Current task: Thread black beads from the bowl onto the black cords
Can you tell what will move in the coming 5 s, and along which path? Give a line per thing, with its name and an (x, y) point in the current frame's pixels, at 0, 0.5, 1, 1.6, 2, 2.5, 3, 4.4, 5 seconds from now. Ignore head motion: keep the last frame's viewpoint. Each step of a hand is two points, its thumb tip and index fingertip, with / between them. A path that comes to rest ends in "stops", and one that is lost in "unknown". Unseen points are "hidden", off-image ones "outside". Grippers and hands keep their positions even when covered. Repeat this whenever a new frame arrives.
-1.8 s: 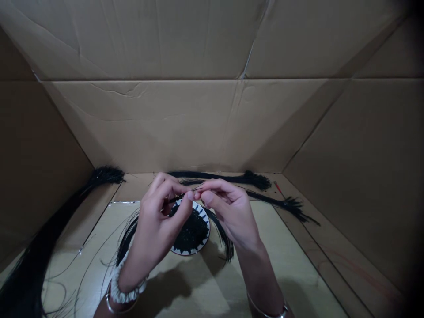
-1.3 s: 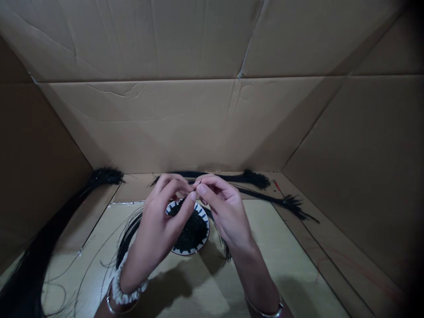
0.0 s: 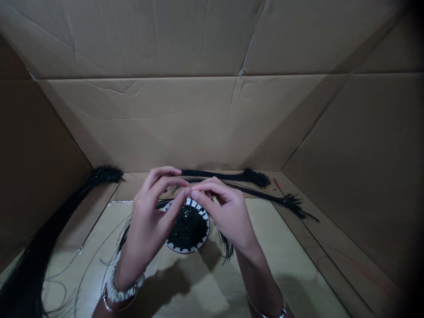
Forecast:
black cord with beads: (189, 187) (187, 186) (191, 187) (195, 184) (198, 183) (199, 183) (199, 184) (201, 195) (191, 190)
left hand: (185, 188)/(190, 188) (182, 186)/(189, 183) (187, 186)/(191, 185) (189, 188)/(196, 185) (192, 189)/(200, 184) (193, 191)/(203, 183) (194, 193)/(205, 185) (180, 207)/(186, 189) (182, 198)/(181, 205)
right hand: (190, 191)/(188, 193) (192, 189)/(188, 191) (194, 190)/(188, 182) (196, 187)/(193, 183) (200, 187)/(196, 183) (201, 187)/(197, 183) (202, 189)/(198, 185) (231, 170)/(230, 168) (214, 182)/(206, 161)

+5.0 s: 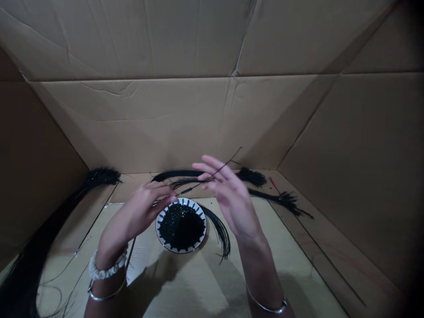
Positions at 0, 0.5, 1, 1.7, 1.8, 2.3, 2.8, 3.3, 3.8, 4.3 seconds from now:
black cord with beads: (187, 190) (188, 188) (198, 184) (197, 184) (197, 184) (222, 177) (234, 178) (223, 174) (233, 183) (236, 187)
left hand: (177, 198)/(177, 205) (174, 199)/(175, 206) (172, 202)/(172, 210) (173, 203)/(172, 211) (173, 203)/(172, 211) (157, 197)/(158, 204) (130, 190)/(133, 195) (143, 176)/(143, 180) (177, 170)/(174, 168) (188, 174)/(185, 170)
right hand: (208, 181)/(200, 161) (181, 191)/(180, 194) (210, 172)/(215, 172) (214, 170)/(219, 170) (218, 168)/(223, 168) (283, 157)/(285, 164) (340, 166)/(341, 176) (303, 167)/(305, 169) (296, 191)/(294, 192) (291, 200)/(291, 201)

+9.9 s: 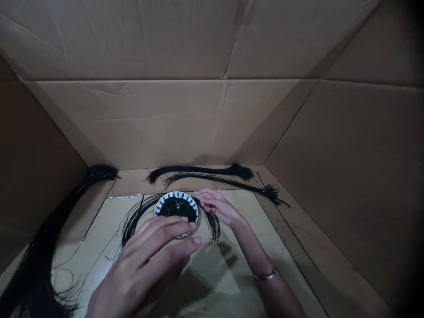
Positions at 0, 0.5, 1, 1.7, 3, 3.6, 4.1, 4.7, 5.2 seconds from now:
thin black cord: (195, 195) (188, 198) (137, 185) (140, 190) (134, 199) (143, 196) (158, 185) (171, 184) (171, 185)
thin black cord: hidden hidden hidden hidden (201, 198) (182, 191) (163, 186) (173, 183) (173, 184)
left hand: (177, 254)/(199, 241) (191, 223)/(208, 220) (139, 208)/(148, 201) (133, 210)/(143, 206) (127, 216)/(136, 213) (141, 207)/(146, 204) (154, 191)/(157, 187) (169, 187)/(171, 184) (168, 190)/(171, 187)
right hand: (199, 200)/(198, 195) (180, 209)/(177, 199) (208, 199)/(207, 202) (205, 206)/(203, 207) (205, 199)/(203, 204) (191, 186)/(190, 189) (167, 187)/(162, 184) (166, 191)/(168, 204) (175, 185)/(172, 183)

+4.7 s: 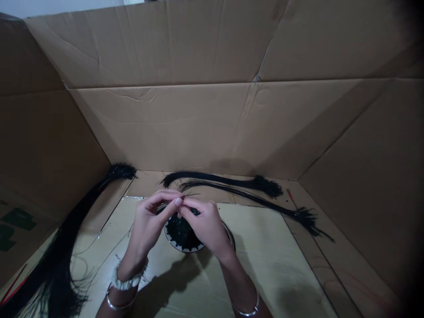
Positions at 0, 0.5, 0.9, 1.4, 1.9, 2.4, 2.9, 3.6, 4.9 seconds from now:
thin black cord: (183, 197) (183, 199) (189, 206) (180, 198) (179, 199) (175, 201) (181, 201) (182, 207) (156, 215)
thin black cord: (185, 196) (185, 198) (191, 206) (183, 198) (181, 200) (177, 201) (182, 201) (182, 207) (157, 214)
left hand: (180, 200)/(183, 198) (179, 204)/(182, 201) (182, 213)/(191, 209) (172, 210)/(178, 206) (172, 210)/(180, 205) (168, 208)/(169, 195) (176, 208)/(181, 204) (181, 211)/(183, 210) (165, 209)/(163, 218)
right hand: (177, 204)/(178, 219) (187, 199)/(184, 197) (196, 196)/(193, 193) (194, 198)/(185, 190) (195, 202)/(187, 199) (192, 199)/(185, 200) (189, 200)/(186, 195) (185, 203)/(181, 203) (183, 206)/(181, 201)

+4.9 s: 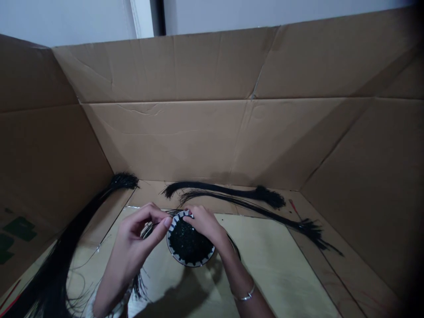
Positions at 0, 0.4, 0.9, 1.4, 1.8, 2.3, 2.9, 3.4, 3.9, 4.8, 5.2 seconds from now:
thin black cord: (162, 223) (160, 222) (158, 224) (167, 224) (174, 222) stops
thin black cord: (164, 222) (161, 221) (159, 223) (168, 223) (176, 222) stops
small black bead: hidden hidden (189, 224) (190, 208) (194, 213) (194, 214) stops
left hand: (171, 216)/(169, 225) (169, 216)/(164, 226) (167, 218)/(164, 228) (178, 219)/(172, 230) (186, 219)/(181, 229) stops
right hand: (185, 217)/(183, 211) (185, 227)/(186, 221) (184, 221)/(186, 220) (188, 210)/(192, 206) (194, 215)/(198, 208) (194, 217)/(198, 210) stops

